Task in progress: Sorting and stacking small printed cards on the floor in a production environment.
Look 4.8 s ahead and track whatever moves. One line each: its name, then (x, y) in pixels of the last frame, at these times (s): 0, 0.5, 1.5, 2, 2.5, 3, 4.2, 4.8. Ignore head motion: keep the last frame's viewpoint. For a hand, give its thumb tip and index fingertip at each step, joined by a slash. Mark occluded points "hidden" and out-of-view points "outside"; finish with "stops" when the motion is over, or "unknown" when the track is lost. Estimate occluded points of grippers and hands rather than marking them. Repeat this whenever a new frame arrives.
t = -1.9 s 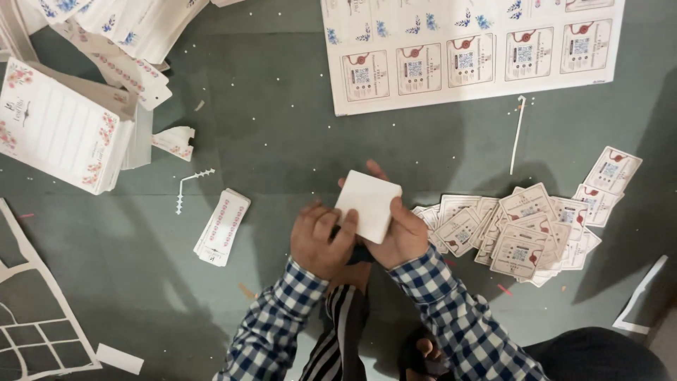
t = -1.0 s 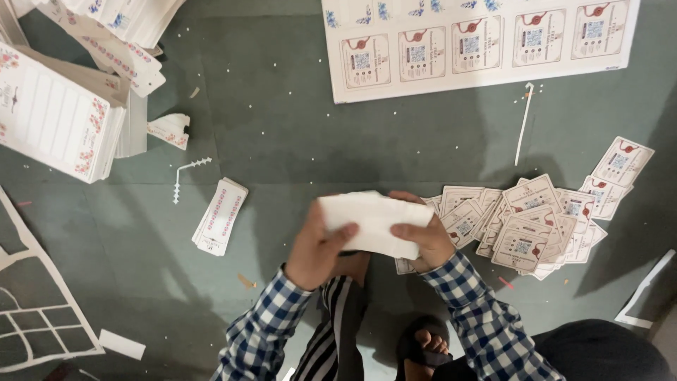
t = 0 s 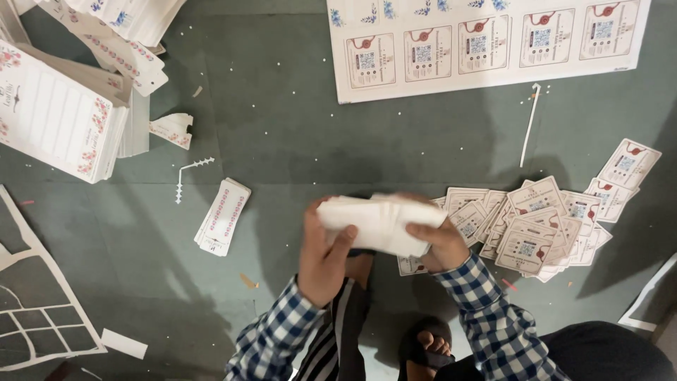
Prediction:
stack of QR code cards: (381, 223) (378, 225) (388, 231) (371, 225) (392, 230) (383, 235) (236, 115) (235, 118)
left hand: (351, 233)/(339, 206) (373, 252)/(372, 221) (359, 246)/(353, 214) (328, 229)/(315, 215) (399, 276)/(385, 263) (354, 235)/(336, 214) (238, 124)/(203, 111) (429, 235)/(442, 196)
right hand: (409, 224)/(400, 194) (397, 245)/(398, 184) (398, 242)/(380, 195) (403, 234)/(388, 189) (421, 235)/(382, 191) (416, 238)/(388, 191) (423, 232)/(415, 214) (426, 265)/(440, 249)

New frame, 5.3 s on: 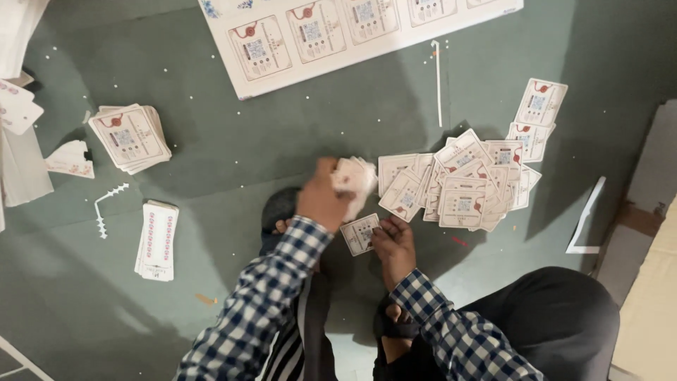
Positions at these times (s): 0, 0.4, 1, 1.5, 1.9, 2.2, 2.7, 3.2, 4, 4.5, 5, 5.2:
stack of QR code cards: (354, 182) (407, 185) (387, 156) (355, 218) (361, 228) (355, 234) (357, 224) (316, 173) (304, 170) (304, 170) (295, 162) (137, 141)
left hand: (355, 204)/(340, 180) (401, 202)/(396, 169) (375, 187)/(364, 168) (344, 229)/(334, 213) (346, 240)/(344, 221) (338, 249)/(326, 226) (339, 227)/(332, 192) (294, 186)/(290, 165) (293, 180)/(273, 144) (284, 179)/(279, 163) (263, 175)/(257, 160) (134, 159)/(111, 154)
right hand: (380, 239)/(391, 220) (407, 235)/(421, 221) (394, 240)/(408, 224) (358, 253)/(387, 239) (396, 244)/(388, 218) (406, 218)/(395, 210) (394, 207)/(369, 197) (329, 180)/(327, 157) (309, 176)/(313, 154) (309, 173)/(313, 153) (300, 165)/(307, 149) (331, 177)/(337, 152)

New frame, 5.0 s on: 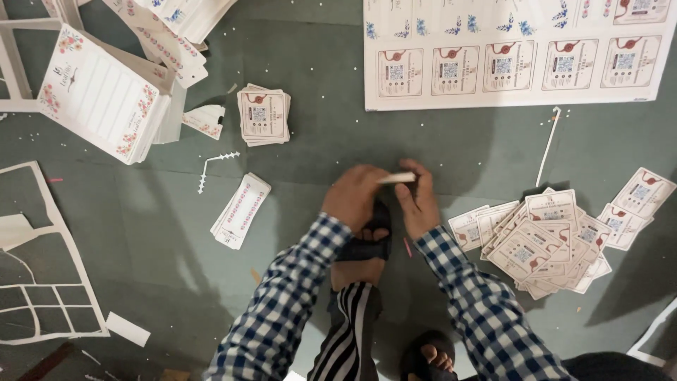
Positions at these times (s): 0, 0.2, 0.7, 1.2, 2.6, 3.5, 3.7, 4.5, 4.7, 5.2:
stack of QR code cards: (396, 178) (269, 120) (263, 116) (258, 120) (258, 120) (258, 120) (258, 120) (258, 120) (258, 120) hidden
stack of QR code cards: hidden hidden hidden (536, 249) (455, 216) (430, 210) (430, 207) (434, 206) (405, 202) (257, 121)
left hand: (369, 182)/(369, 167) (273, 135)/(254, 125) (308, 144)/(285, 137) (502, 263)/(501, 211) (432, 216)/(442, 194) (412, 216)/(419, 183) (413, 214)/(418, 184) (418, 213)/(408, 181) (376, 205)/(370, 172) (248, 138)/(225, 120)
right hand: (405, 183)/(411, 170) (427, 202)/(436, 181) (480, 257)/(486, 243) (530, 263)/(575, 266) (450, 245)/(475, 213) (446, 217)/(439, 206) (453, 217)/(443, 200) (432, 214)/(429, 200) (415, 215)/(410, 203) (438, 244)/(432, 233)

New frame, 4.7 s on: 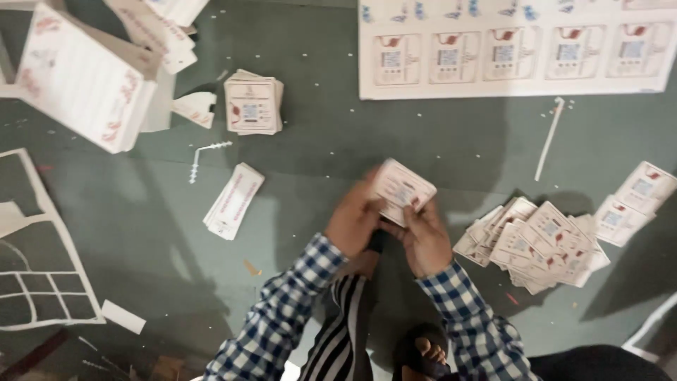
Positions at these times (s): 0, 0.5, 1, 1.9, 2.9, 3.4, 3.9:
stack of QR code cards: (403, 192) (252, 107) stops
stack of QR code cards: hidden hidden hidden (495, 207) (452, 197) (432, 205) (424, 203)
left hand: (373, 194)/(368, 161) (243, 125)/(218, 107) (472, 240)/(467, 203) (473, 213)/(470, 193) (427, 206)/(436, 185) (433, 200)/(430, 179) (410, 231)/(421, 189)
right hand: (414, 205)/(409, 193) (437, 235)/(431, 223) (552, 258)/(589, 265) (525, 256)/(560, 251) (455, 218)/(469, 192) (442, 206)/(443, 192) (423, 235)/(427, 202)

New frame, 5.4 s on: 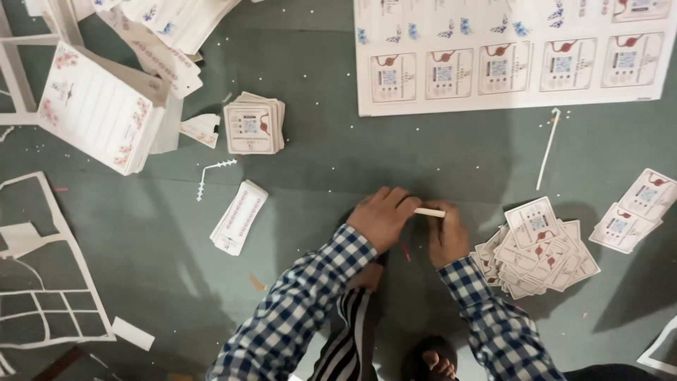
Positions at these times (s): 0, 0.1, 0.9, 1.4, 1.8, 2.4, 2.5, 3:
stack of QR code cards: (425, 212) (417, 205) (252, 131) stops
stack of QR code cards: (537, 246) (537, 246) (537, 246) (536, 250) (520, 248) (470, 220) (452, 208) (422, 199)
left hand: (404, 212)/(411, 199) (387, 209)/(392, 194) (404, 201)/(391, 180) (527, 242)/(541, 209) (503, 256)/(500, 213) (446, 214)/(456, 202) (426, 203)/(434, 189) (398, 201)/(405, 170)
right hand: (428, 214)/(435, 199) (425, 215)/(435, 196) (509, 267)/(528, 259) (522, 272)/(553, 279) (506, 267)/(540, 263) (471, 229)/(481, 210) (455, 224)/(469, 199) (458, 205)/(453, 189)

